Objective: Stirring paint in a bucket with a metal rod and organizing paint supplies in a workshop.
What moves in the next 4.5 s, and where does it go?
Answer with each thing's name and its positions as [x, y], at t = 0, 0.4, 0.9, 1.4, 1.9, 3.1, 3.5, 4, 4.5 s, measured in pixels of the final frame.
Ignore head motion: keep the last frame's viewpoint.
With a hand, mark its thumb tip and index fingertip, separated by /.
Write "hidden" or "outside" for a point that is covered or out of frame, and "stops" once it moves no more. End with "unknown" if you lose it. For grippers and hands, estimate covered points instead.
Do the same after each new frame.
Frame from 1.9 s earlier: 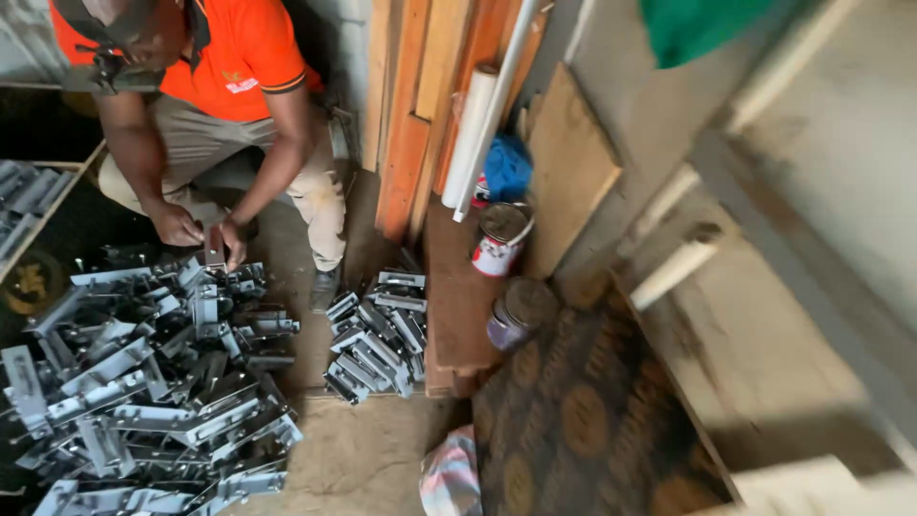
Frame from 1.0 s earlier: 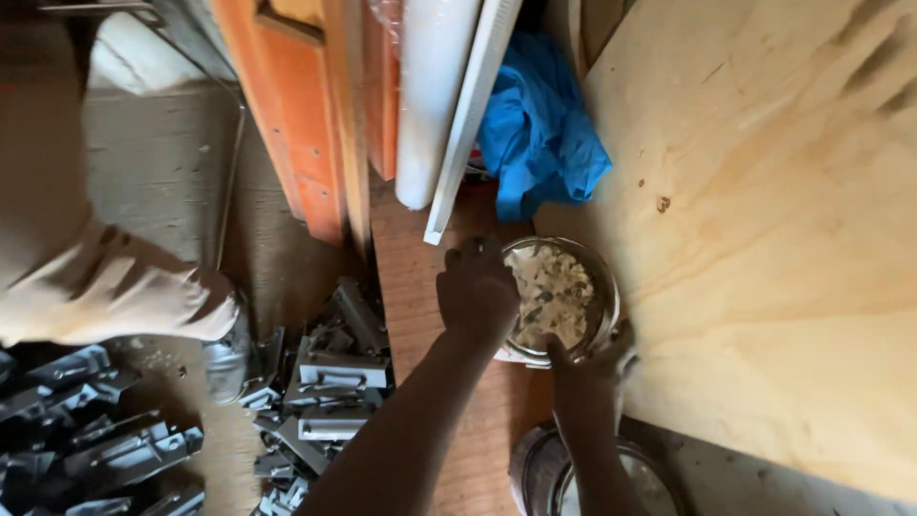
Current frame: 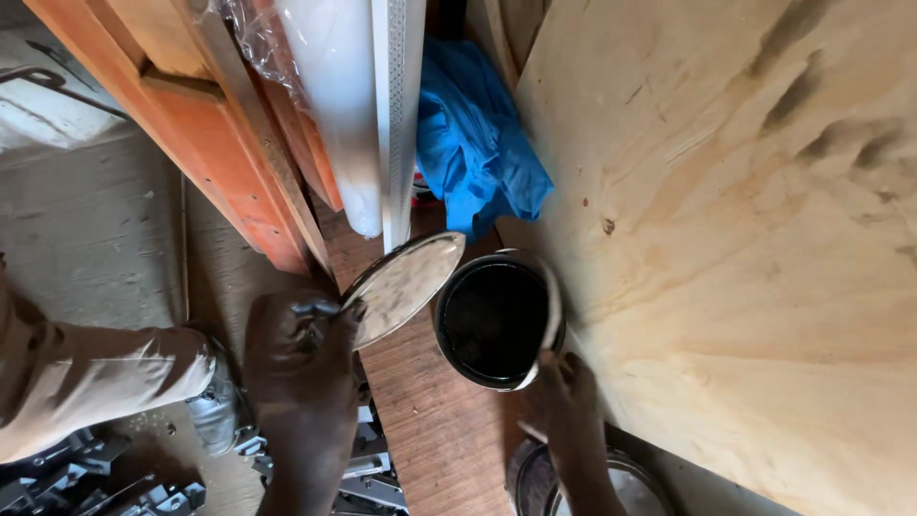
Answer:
open can of black paint: [497, 321] [500, 322] [498, 319] [521, 319] [488, 338] [534, 335] [502, 345] stops
stained round metal lid: [403, 288] [382, 303] [391, 284] [441, 285] [401, 246] [473, 370] [516, 360] [487, 316] [487, 316]
left hand: [356, 305]/[338, 319] [335, 316]/[318, 331] [344, 298]/[313, 313] [372, 289]/[367, 303] [303, 269]/[292, 270] [428, 337]/[414, 350] [469, 327]/[457, 331] [453, 277]/[438, 288] [416, 140]/[448, 168]
right hand: [546, 355]/[542, 365] [483, 372]/[563, 336] [447, 405]/[456, 366] [545, 353]/[563, 358] [529, 370]/[535, 354] [525, 428]/[544, 383] [588, 384]/[583, 378] [462, 174]/[522, 127] [499, 160]/[489, 156]

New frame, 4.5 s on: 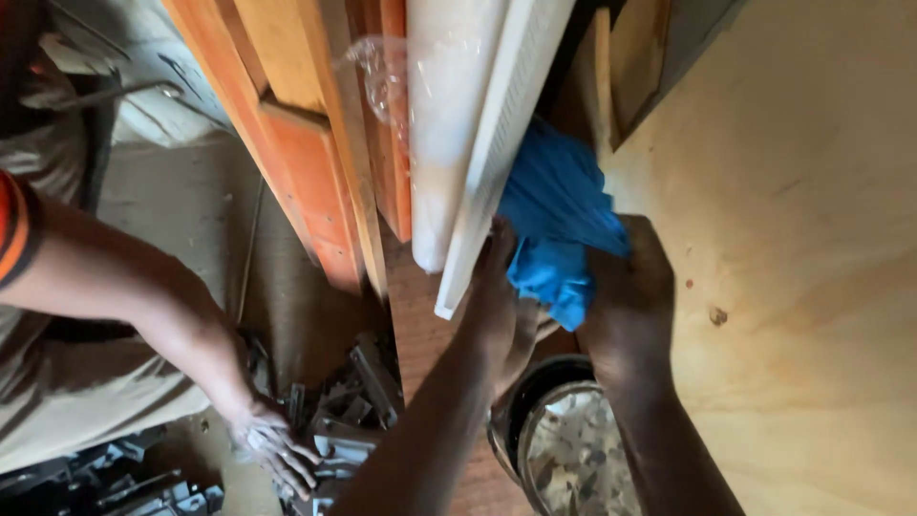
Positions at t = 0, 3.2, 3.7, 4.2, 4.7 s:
blue cloth: [559, 222] [498, 336] stops
red and white paint can with white handle: [502, 238] [502, 238] [522, 170] [533, 171] [522, 201]
left hand: [514, 216]/[536, 241] [530, 215]/[527, 213] [514, 256]/[523, 251] [489, 190]/[377, 149] [469, 201]/[368, 150]

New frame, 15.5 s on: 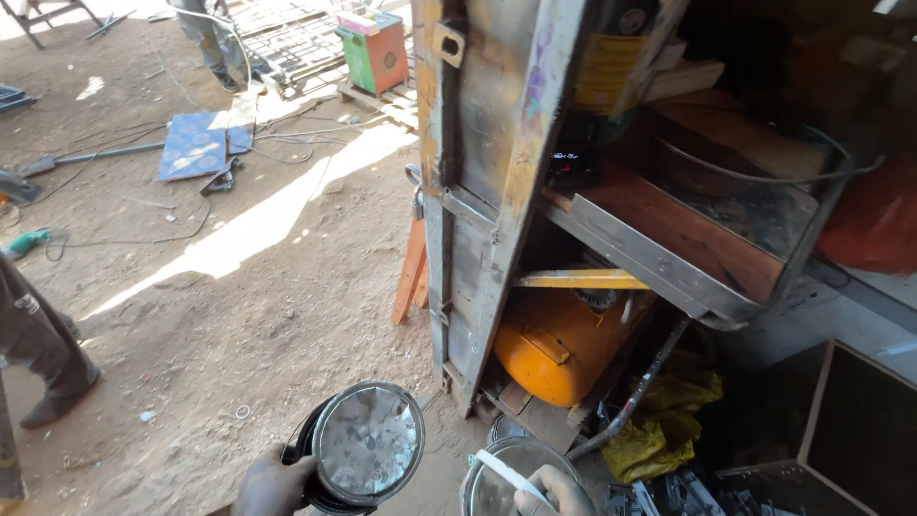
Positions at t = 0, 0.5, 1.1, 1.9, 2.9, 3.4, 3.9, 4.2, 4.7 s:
open can of black paint: [355, 451] [325, 410] [293, 328] [276, 185] [421, 74] [495, 31] [550, 3] outside outside
stained round metal lid: [367, 441] [334, 398] [303, 325] [285, 182] [427, 74] [501, 30] [555, 1] outside outside
red and white paint can with white handle: [519, 482] [473, 401] [397, 332] [338, 230] [477, 95] [517, 57] [583, 15] outside outside
left hand: [315, 462]/[305, 468] [286, 427]/[282, 438] [263, 331]/[252, 339] [249, 180]/[246, 186] [407, 67]/[403, 67] [484, 23]/[480, 28] outside/[534, 2] outside outside
right hand: [517, 488]/[525, 503] [463, 401]/[470, 412] [390, 332]/[398, 339] [336, 231]/[340, 237] unknown

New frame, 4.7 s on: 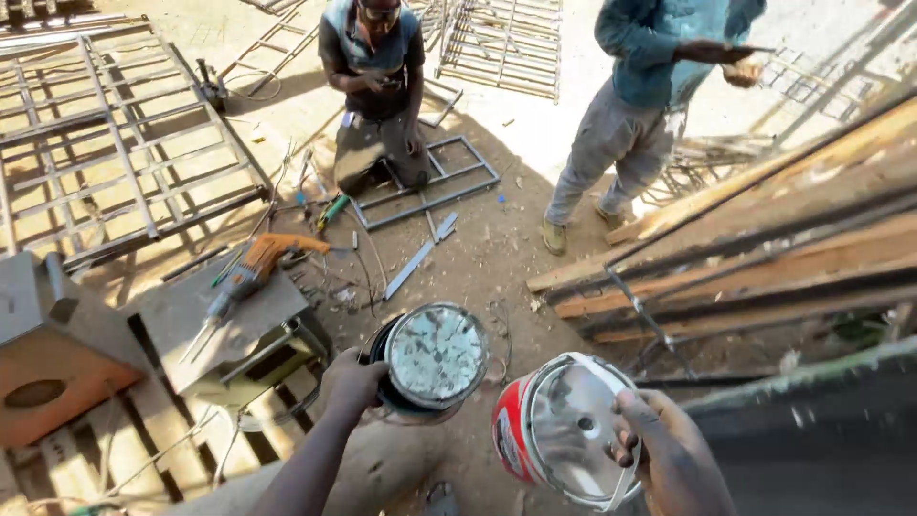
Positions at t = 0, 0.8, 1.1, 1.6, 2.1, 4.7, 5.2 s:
open can of black paint: [424, 365] [461, 129] [488, 58] [546, 7] outside outside outside
stained round metal lid: [434, 354] [465, 126] [493, 56] [551, 6] outside outside outside
red and white paint can with white handle: [569, 429] [537, 99] [553, 36] [619, 7] outside hidden hidden
left hand: [387, 366]/[376, 374] [438, 119]/[430, 122] [467, 58]/[461, 62] outside/[525, 3] outside outside outside
right hand: [628, 394]/[613, 410] [549, 84]/[548, 97] [567, 25]/[565, 36] unknown

